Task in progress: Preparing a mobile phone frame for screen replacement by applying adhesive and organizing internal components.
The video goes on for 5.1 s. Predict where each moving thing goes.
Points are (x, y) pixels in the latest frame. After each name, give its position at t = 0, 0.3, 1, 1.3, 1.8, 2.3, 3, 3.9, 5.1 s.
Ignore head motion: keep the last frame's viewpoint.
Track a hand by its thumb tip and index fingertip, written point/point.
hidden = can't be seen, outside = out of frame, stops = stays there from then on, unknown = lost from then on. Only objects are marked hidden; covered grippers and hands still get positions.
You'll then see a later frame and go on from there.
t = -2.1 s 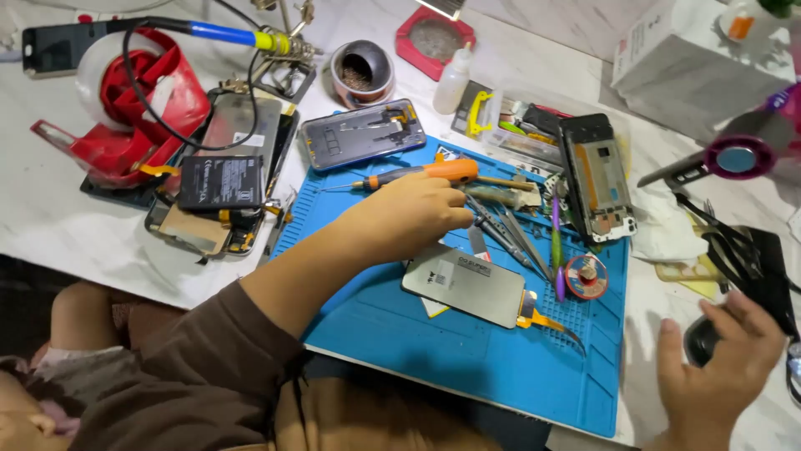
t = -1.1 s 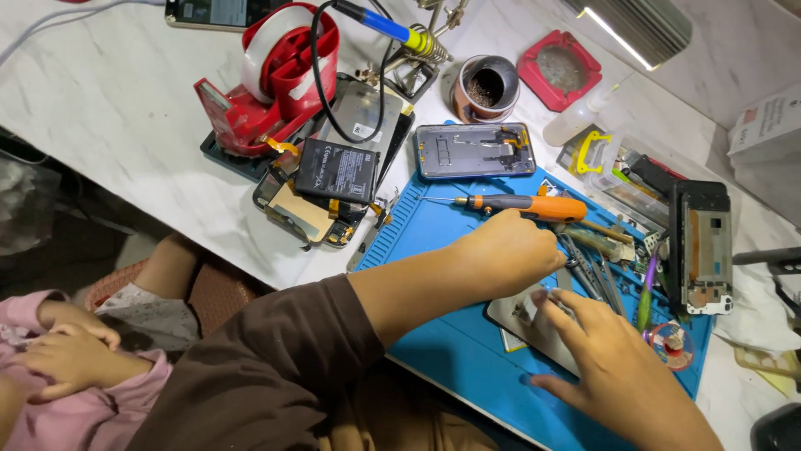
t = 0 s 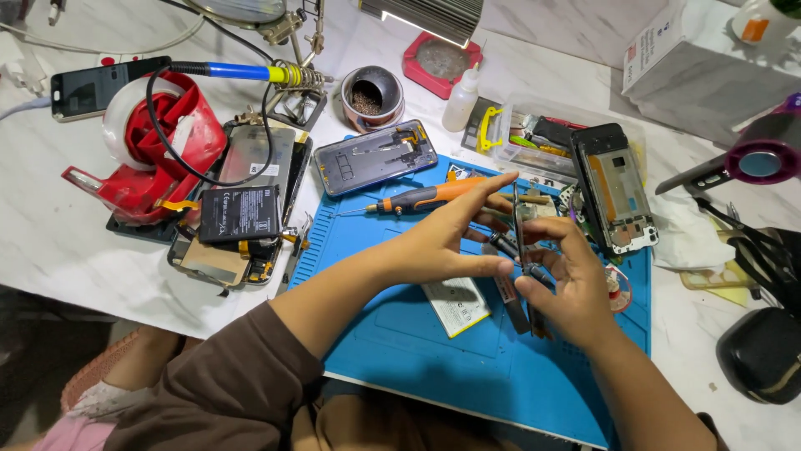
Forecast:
cracked phone screen with orange flex cable: (521, 251) (514, 249) (518, 242) (512, 245) (509, 237) (492, 229) (502, 224) (501, 228) (490, 222)
left hand: (510, 270)/(514, 174) (519, 275)/(522, 184) (524, 263)/(505, 179) (536, 270)/(506, 175) (531, 257)/(500, 184) (517, 239)/(484, 175) (523, 247)/(493, 175) (523, 255)/(491, 179) (520, 248)/(476, 173)
right hand: (512, 276)/(524, 225) (504, 282)/(515, 228) (509, 272)/(520, 264) (513, 272)/(523, 273) (518, 268)/(524, 268) (508, 268)/(518, 266) (524, 267)/(524, 264) (528, 268)/(533, 265) (536, 269)/(523, 263)

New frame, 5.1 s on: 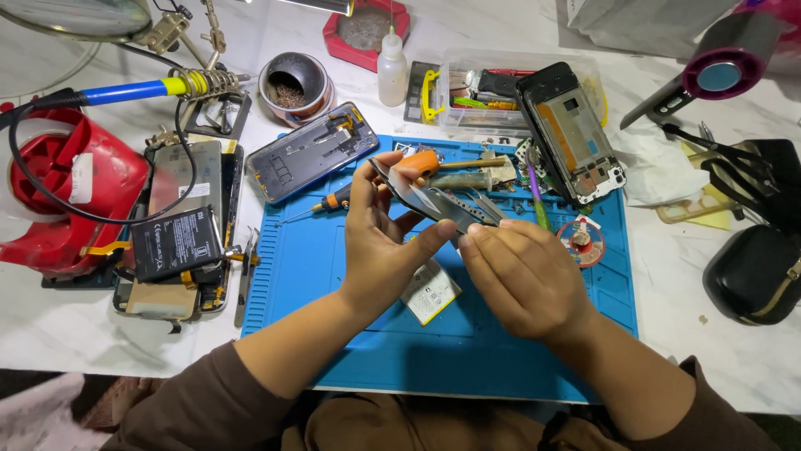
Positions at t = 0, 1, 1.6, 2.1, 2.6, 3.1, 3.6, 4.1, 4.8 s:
cracked phone screen with orange flex cable: (423, 205) (440, 214) (478, 202) (469, 209) (459, 222) (470, 218) (471, 213) (467, 212) (465, 205)
left hand: (456, 229)/(402, 154) (453, 221)/(414, 154) (274, 193)/(219, 106) outside outside outside/(10, 236) outside/(7, 242) outside outside
right hand: (474, 250)/(460, 245) (455, 269)/(444, 210) (537, 204)/(444, 240) (523, 207)/(436, 239) (510, 234)/(431, 238) (521, 225)/(440, 237) (524, 221)/(443, 227) (516, 220)/(437, 244) (508, 211)/(438, 247)

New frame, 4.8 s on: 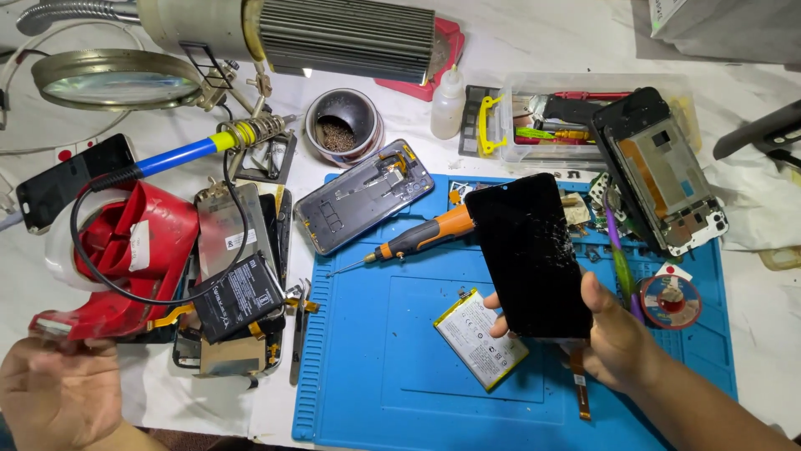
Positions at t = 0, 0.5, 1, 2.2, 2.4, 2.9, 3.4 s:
cracked phone screen with orange flex cable: (531, 258) (520, 258) (505, 289) (514, 270) (515, 275) (508, 300) (503, 297)
left hand: (51, 348)/(52, 353) (75, 350)/(62, 343) (444, 433)/(462, 416) (563, 355)/(545, 336) (559, 381)/(583, 391) (547, 340)/(562, 363) (548, 341)/(571, 372)
right hand: (588, 276)/(497, 299) (574, 275)/(485, 296) (562, 306)/(486, 309) (581, 334)/(517, 277) (581, 334)/(516, 277) (565, 350)/(503, 285) (580, 354)/(509, 287)

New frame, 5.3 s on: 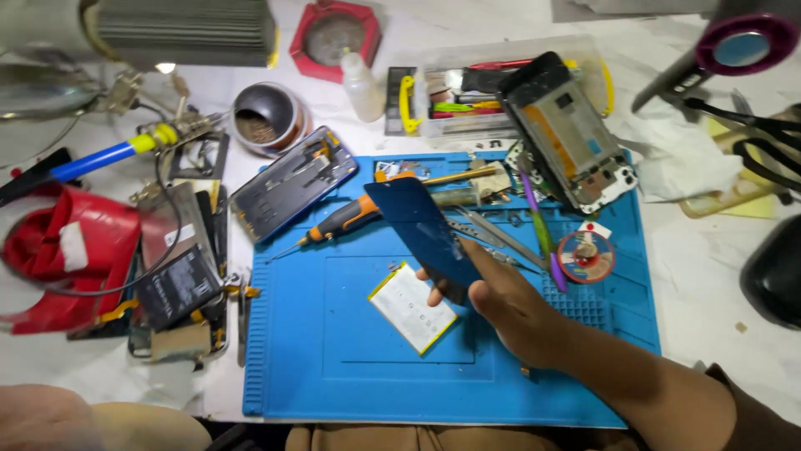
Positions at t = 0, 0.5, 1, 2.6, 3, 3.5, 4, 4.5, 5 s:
cracked phone screen with orange flex cable: (423, 238) (424, 255) (420, 253) (413, 271) (403, 385) (354, 308) (382, 330) (392, 319) (386, 318)
right hand: (479, 285)/(425, 252) (470, 307)/(428, 266) (468, 303)/(423, 274) (468, 325)/(413, 275) (504, 408)/(395, 394) (452, 291)/(431, 265) (454, 285)/(449, 279) (457, 288)/(454, 287) (472, 283)/(475, 286)

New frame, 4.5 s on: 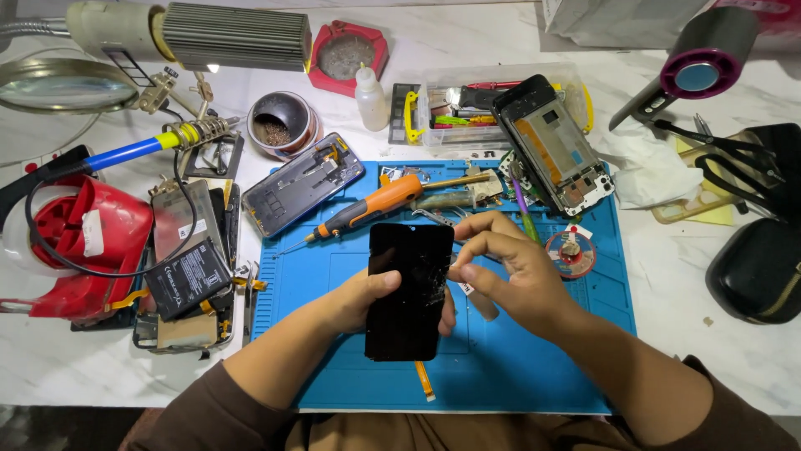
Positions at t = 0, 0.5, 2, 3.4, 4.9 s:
cracked phone screen with orange flex cable: (408, 292) (406, 286) (408, 296) (423, 301) (428, 279)
left hand: (413, 279)/(463, 274) (401, 268)/(457, 273) (400, 262)/(448, 310) (400, 250)/(419, 300) (337, 278)/(379, 213)
right hand: (466, 267)/(462, 267) (481, 259)/(483, 263) (439, 285)/(477, 234) (455, 308)/(480, 218) (455, 321)/(437, 288)

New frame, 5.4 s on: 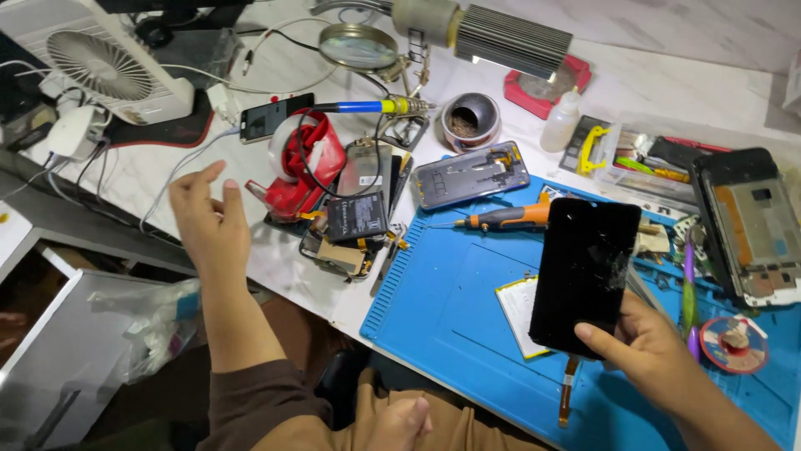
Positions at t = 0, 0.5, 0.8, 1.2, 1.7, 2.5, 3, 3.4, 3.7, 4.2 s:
cracked phone screen with orange flex cable: (584, 278) (591, 276) (588, 274) (585, 278) (587, 275) (575, 274) (583, 288) (584, 287) (566, 286) (563, 277)
left hand: (231, 181)/(227, 163) (265, 177)/(267, 189) (260, 173)/(262, 178) (251, 191)/(252, 188) (259, 195)/(259, 202) (344, 235)/(333, 239) (568, 278)/(580, 261) (568, 260)/(570, 221) (556, 248)/(553, 240) (584, 269)/(572, 267)
right hand: (582, 331)/(573, 294) (588, 323)/(585, 281) (586, 319)/(583, 285) (580, 323)/(579, 272) (581, 320)/(577, 279) (575, 329)/(567, 291) (574, 327)/(578, 312) (573, 327)/(577, 305) (572, 335)/(568, 306) (559, 325)/(552, 315)

